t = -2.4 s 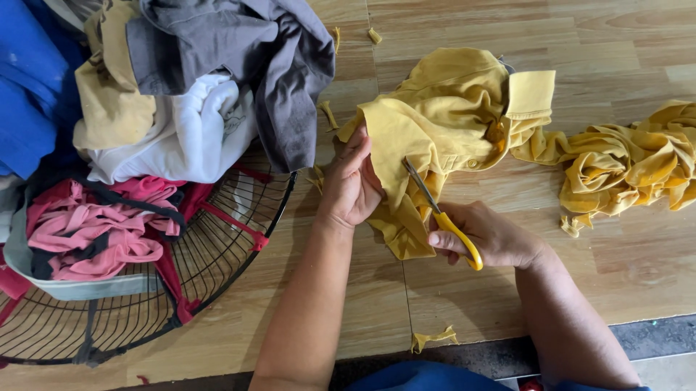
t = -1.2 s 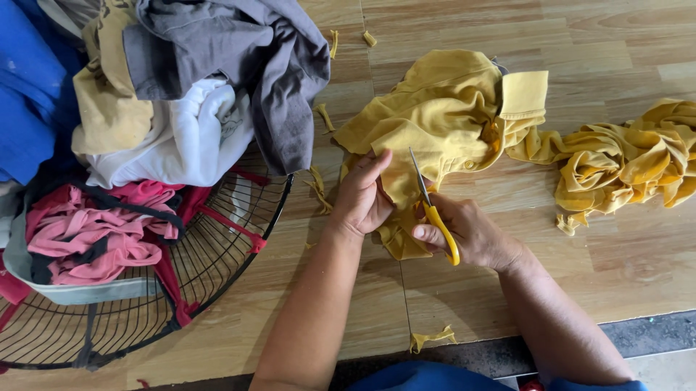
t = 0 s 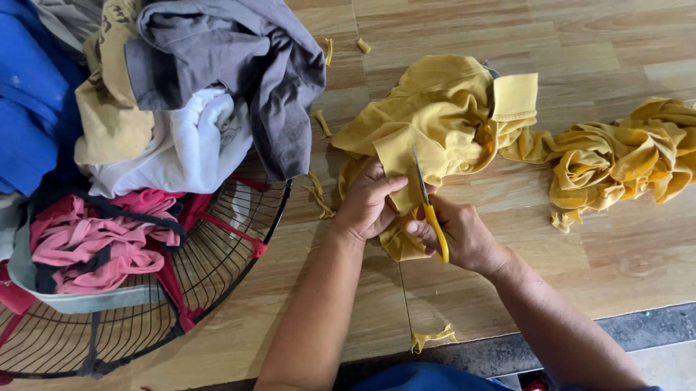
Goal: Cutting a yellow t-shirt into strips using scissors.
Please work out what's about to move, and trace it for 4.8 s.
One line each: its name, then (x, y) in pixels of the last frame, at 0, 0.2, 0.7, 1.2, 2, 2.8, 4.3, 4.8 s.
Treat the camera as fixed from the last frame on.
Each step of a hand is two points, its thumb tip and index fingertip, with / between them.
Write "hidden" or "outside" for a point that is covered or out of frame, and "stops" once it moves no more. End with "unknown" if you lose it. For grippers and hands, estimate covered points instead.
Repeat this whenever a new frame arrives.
yellow-handled scissors: (427, 203) (430, 202) (439, 222) (438, 224) (435, 219) (436, 217) (435, 207) (438, 201)
left hand: (408, 179)/(408, 160) (409, 181)/(413, 160) (423, 181)/(415, 164) (417, 174)/(399, 163) (416, 191)/(413, 167) (418, 195)/(417, 172) (420, 190)/(412, 174) (424, 197)/(418, 179)
right hand: (407, 227)/(421, 225) (409, 225)/(422, 225) (422, 244)/(436, 248) (423, 252)/(432, 251) (419, 249)/(426, 237) (421, 247)/(432, 240) (424, 236)/(432, 228) (423, 228)/(436, 224)

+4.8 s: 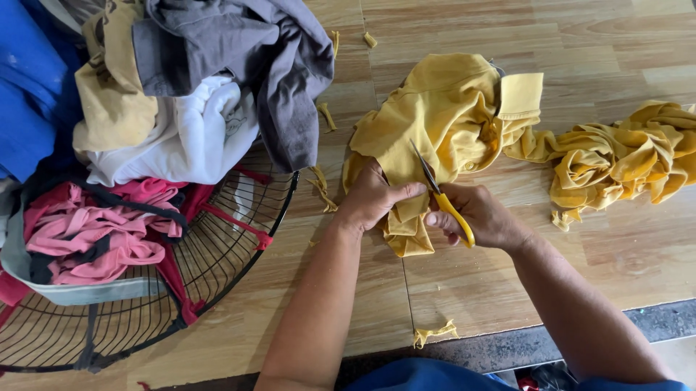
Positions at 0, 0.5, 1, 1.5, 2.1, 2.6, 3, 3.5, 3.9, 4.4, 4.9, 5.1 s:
yellow-handled scissors: (438, 193) (438, 197) (431, 183) (429, 177) (434, 177) (431, 181) (432, 185) (421, 175) (419, 172) (420, 182) (415, 178) (410, 176)
left hand: (425, 189)/(420, 171) (409, 154)/(399, 147) (411, 159)/(398, 146) (411, 165)/(403, 154) (415, 166)/(403, 151) (401, 159)/(388, 143) (405, 156)/(386, 143) (410, 166)/(399, 148) (417, 166)/(408, 136) (386, 137)/(381, 134) (394, 140)/(386, 129) (382, 138)/(373, 131)
right hand: (423, 220)/(436, 217) (428, 225)/(440, 220) (417, 211)/(430, 209) (419, 205)/(433, 204) (427, 208)/(437, 201) (425, 212)/(436, 204) (427, 215)/(437, 208) (410, 207)/(420, 196) (404, 201)/(420, 198) (410, 213)/(423, 207) (401, 208)/(413, 200) (397, 204)/(410, 197)

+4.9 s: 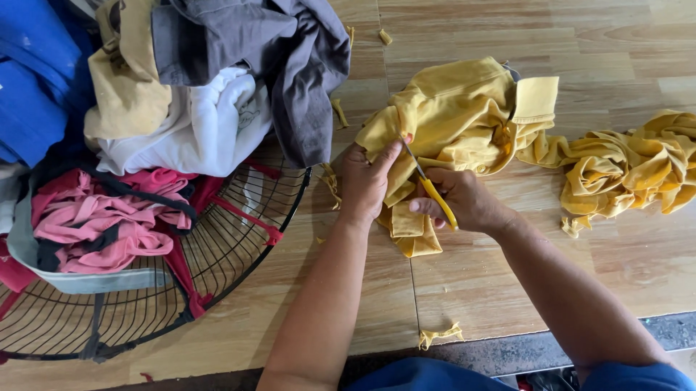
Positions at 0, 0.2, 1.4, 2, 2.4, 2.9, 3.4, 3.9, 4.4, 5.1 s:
yellow-handled scissors: (424, 179) (419, 177) (408, 180) (405, 185) (407, 185) (505, 119) (496, 50) (576, 98) (442, 74) (494, 47)
yellow t-shirt: (455, 124) (453, 124) (450, 125) (443, 125) (444, 124) (444, 131) (436, 131) (459, 113) (437, 119) (461, 87)
left hand: (406, 140)/(397, 129) (393, 138)/(384, 131) (392, 146)/(350, 111) (382, 156)/(342, 113) (386, 160)/(343, 110) (375, 143)/(362, 112) (377, 144)/(364, 118) (400, 160)/(376, 121) (409, 151)/(408, 151) (398, 143)/(378, 112)
right hand: (408, 209)/(421, 201) (405, 204)/(418, 198) (389, 201)/(409, 202) (390, 213)/(410, 209) (394, 210)/(412, 208) (474, 148)/(483, 132) (484, 64)/(491, 37) (533, 107)/(578, 81) (427, 111)/(449, 58) (496, 59)/(503, 37)

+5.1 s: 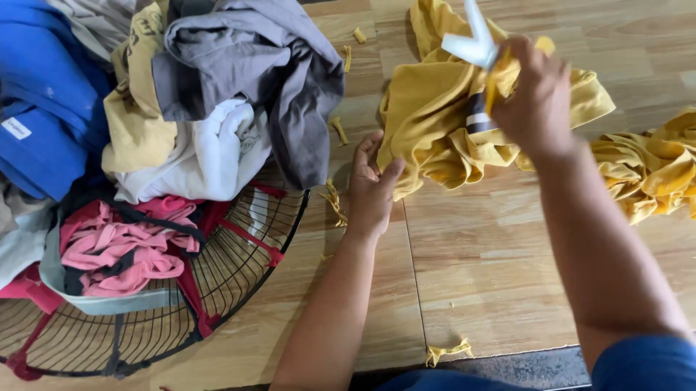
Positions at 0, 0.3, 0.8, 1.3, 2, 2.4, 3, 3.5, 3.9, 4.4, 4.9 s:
yellow-handled scissors: (495, 60) (502, 119) (511, 126) (517, 122) (508, 126) (518, 130) (443, 211) (439, 204) (442, 201) (440, 195) (445, 205)
yellow t-shirt: (462, 103) (472, 101) (471, 103) (470, 105) (475, 105) (479, 99) (472, 105) (465, 108) (465, 107) (468, 108) (464, 101)
left hand: (402, 163)/(382, 133) (359, 151)/(339, 133) (432, 186)/(420, 173) (421, 174)/(416, 169) (461, 177)/(458, 172) (430, 145)/(438, 144) (376, 112)/(409, 115) (381, 117)/(408, 115) (389, 126)/(422, 128) (412, 175)/(416, 139) (425, 162)/(418, 145)
right hand: (499, 71)/(502, 50) (495, 140)/(511, 109) (496, 147)/(518, 116) (496, 143)/(526, 113) (493, 145)/(518, 115) (482, 151)/(526, 113) (426, 239)/(435, 240) (423, 233)/(427, 228) (420, 226)/(432, 216) (419, 219)/(434, 224) (426, 226)/(442, 235)

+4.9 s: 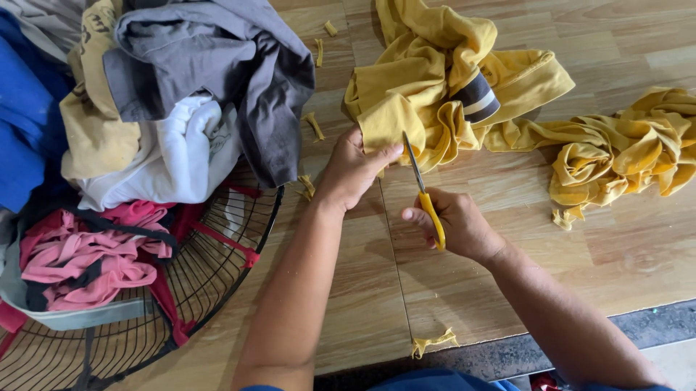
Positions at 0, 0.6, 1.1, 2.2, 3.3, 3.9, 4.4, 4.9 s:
yellow-handled scissors: (423, 191) (426, 194) (426, 189) (436, 208) (427, 204) (433, 204) (430, 191) (427, 202)
left hand: (401, 147)/(394, 131) (417, 174)/(406, 153) (419, 186)/(409, 162) (414, 176)/(405, 157) (403, 186)/(388, 135) (412, 170)/(405, 138) (409, 185)/(404, 160) (395, 161)/(391, 149)
right hand: (405, 213)/(420, 221) (411, 216)/(423, 224) (412, 211)/(424, 223) (421, 233)/(431, 239) (409, 229)/(422, 236) (415, 226)/(427, 236) (414, 212)/(427, 225) (411, 227)/(425, 235)

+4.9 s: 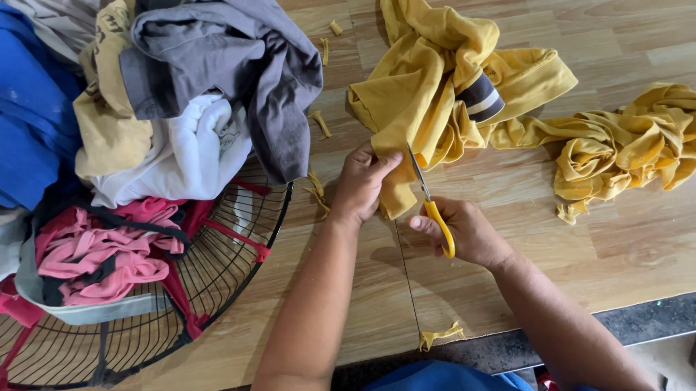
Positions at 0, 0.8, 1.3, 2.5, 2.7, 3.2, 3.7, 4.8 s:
yellow-handled scissors: (428, 199) (430, 188) (430, 179) (431, 178) (431, 180) (442, 183) (441, 196) (429, 173)
left hand: (397, 158)/(392, 147) (407, 169)/(396, 139) (412, 171)/(400, 134) (414, 172)/(404, 149) (416, 164)/(409, 144) (411, 152)/(398, 136) (399, 166)/(386, 149) (412, 158)/(392, 130)
right hand: (413, 223)/(426, 231) (416, 208)/(428, 220) (415, 201)/(432, 213) (415, 198)/(430, 210) (420, 202)/(433, 210) (431, 208)/(441, 213) (432, 224)/(447, 226) (417, 200)/(434, 201)

